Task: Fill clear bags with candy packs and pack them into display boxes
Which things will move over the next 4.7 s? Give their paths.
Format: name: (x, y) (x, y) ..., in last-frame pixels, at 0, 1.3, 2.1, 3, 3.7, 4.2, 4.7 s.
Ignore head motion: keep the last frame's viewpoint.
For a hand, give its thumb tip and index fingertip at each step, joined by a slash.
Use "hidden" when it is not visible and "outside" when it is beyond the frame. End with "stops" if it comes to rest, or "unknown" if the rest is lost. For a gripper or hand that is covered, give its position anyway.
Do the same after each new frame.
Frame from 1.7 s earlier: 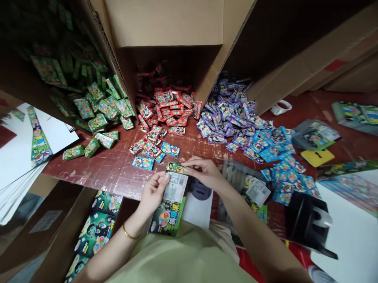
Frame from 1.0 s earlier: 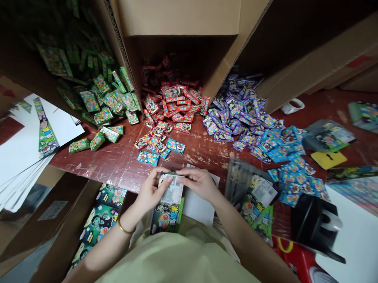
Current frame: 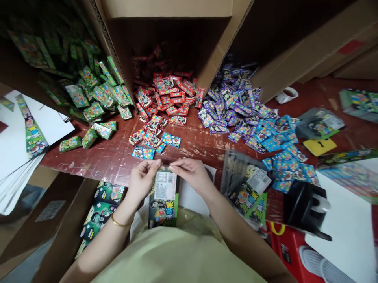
clear bag with green and black printed card: (164, 197) (172, 193) (170, 193) (178, 187) (182, 195) (187, 197) (187, 196)
left hand: (162, 163)/(161, 169) (184, 162)/(179, 164) (184, 170)/(177, 164) (174, 193)/(172, 172) (177, 168)/(167, 154) (184, 172)/(183, 170) (187, 166)/(184, 164)
right hand: (170, 168)/(170, 167) (193, 156)/(195, 151) (186, 157)/(192, 143) (188, 162)/(191, 146) (197, 178)/(214, 165) (198, 172)/(209, 162) (196, 167)/(203, 151)

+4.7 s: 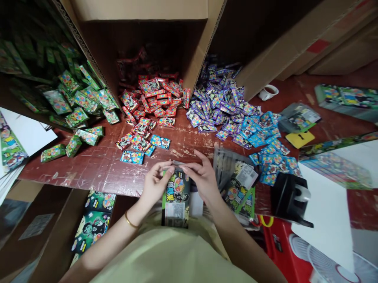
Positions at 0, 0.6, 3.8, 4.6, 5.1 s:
clear bag with green and black printed card: (176, 197) (179, 198) outside (357, 167) hidden
left hand: (174, 167)/(173, 165) (183, 178)/(176, 171) unknown
right hand: (183, 167)/(191, 151) (190, 166)/(194, 164) outside (363, 165)/(356, 175) (262, 164)/(265, 163)

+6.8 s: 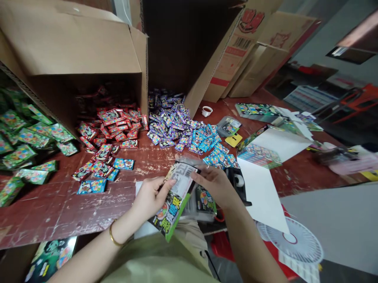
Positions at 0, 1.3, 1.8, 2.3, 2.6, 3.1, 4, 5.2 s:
clear bag with green and black printed card: (174, 198) (149, 188) (150, 194) (147, 208) (147, 210) (138, 211) (132, 203) (120, 215)
blue candy pack: hidden (217, 140) (194, 153) (155, 156) (157, 169) hidden hidden hidden
left hand: (174, 181)/(165, 195) (141, 164)/(141, 174) (145, 169)/(149, 172) (140, 181)/(148, 181) (141, 182)/(147, 184) (129, 181)/(136, 182) (119, 174)/(124, 176) (95, 184)/(105, 184)
right hand: (191, 172)/(196, 169) (218, 129)/(218, 133) (193, 149)/(190, 146) (154, 144)/(148, 139) (153, 165)/(151, 161) (141, 178)/(146, 181) (135, 144)/(137, 136) (125, 135)/(124, 133)

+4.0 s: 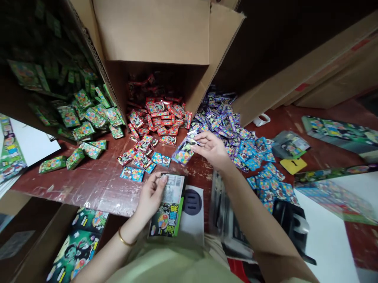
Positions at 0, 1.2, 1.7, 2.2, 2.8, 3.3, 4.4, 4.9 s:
clear bag with green and black printed card: (168, 205) (142, 207) (141, 215) (133, 223) (114, 222) (127, 207) (172, 227) (170, 224)
red candy pack: (168, 140) (168, 136) (164, 171) (157, 180) hidden hidden hidden hidden
green candy pack: (90, 149) (90, 149) (90, 149) (90, 149) (85, 150) (142, 147) (171, 188) hidden
left hand: (167, 177)/(167, 178) (141, 178)/(146, 178) (149, 181)/(154, 180) (147, 185)/(147, 178) (132, 193)/(123, 186) (140, 185)/(127, 174) (174, 198)/(163, 188) (167, 192)/(162, 187)
right hand: (190, 149)/(192, 140) (171, 132)/(169, 130) (168, 171)/(161, 165) (162, 185)/(159, 184) (87, 162)/(83, 150) (139, 145)/(135, 142) (176, 194)/(173, 186) (177, 191)/(177, 189)

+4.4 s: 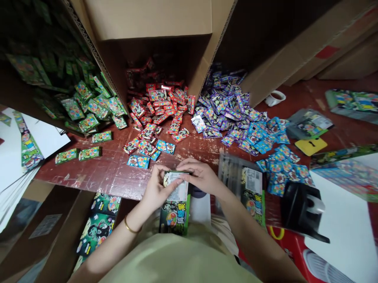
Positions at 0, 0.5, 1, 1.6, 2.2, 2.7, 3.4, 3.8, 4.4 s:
clear bag with green and black printed card: (175, 203) (173, 200) (176, 200) (173, 200) (110, 197) (152, 192) (163, 191) stops
dark purple plastic stand: (198, 191) (198, 191) (198, 191) (198, 191) (198, 191) (195, 187) (207, 156) (211, 158) (211, 158)
white sheet of label stickers: (199, 206) (199, 206) (199, 206) (199, 206) (199, 206) (199, 206) (199, 206) (193, 193) (203, 191)
left hand: (179, 181)/(168, 172) (172, 176)/(167, 171) (174, 171)/(173, 177) (178, 182)/(176, 179) (121, 153)/(138, 158) (155, 156)/(151, 161) (179, 172)/(181, 162) (186, 169)/(191, 161) (202, 189)/(207, 174)
right hand: (181, 177)/(178, 170) (182, 174)/(182, 172) (186, 173)/(184, 174) (185, 181)/(183, 180) (194, 173)/(193, 172) (196, 194)/(191, 179) (203, 164)/(201, 161) (182, 194)/(193, 173) (203, 189)/(200, 183)

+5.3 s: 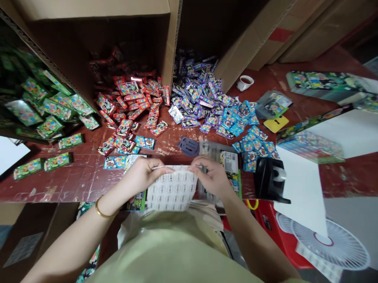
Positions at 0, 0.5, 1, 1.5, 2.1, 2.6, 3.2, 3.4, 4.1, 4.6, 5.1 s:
clear bag with green and black printed card: (136, 189) (136, 189) (136, 189) (136, 189) (136, 189) (136, 189) (136, 189) (136, 189) (136, 189) (123, 183) (123, 210)
dark purple plastic stand: (189, 146) (189, 146) (189, 146) (189, 146) (189, 146) (189, 146) (186, 167) (180, 174) (180, 174) (180, 174) hidden
white sheet of label stickers: (172, 188) (167, 182) (166, 179) (164, 183) (164, 181) (177, 183) (176, 178) (176, 178) (168, 187) stops
left hand: (171, 170)/(162, 179) (166, 166)/(156, 175) (163, 165)/(161, 167) (170, 166)/(167, 162) (165, 171)/(163, 158) (166, 166)/(165, 169) (166, 162)/(166, 163) (166, 162)/(166, 163) (165, 162)/(165, 163) (150, 177)/(125, 159) (152, 187)/(127, 161)
right hand: (190, 165)/(193, 172) (191, 163)/(193, 171) (192, 161)/(194, 167) (188, 164)/(190, 167) (189, 163)/(191, 168) (190, 163)/(190, 169) (188, 171)/(181, 158) (184, 177)/(179, 166) (184, 159)/(182, 150) (186, 158)/(190, 141) (147, 170)/(164, 138)

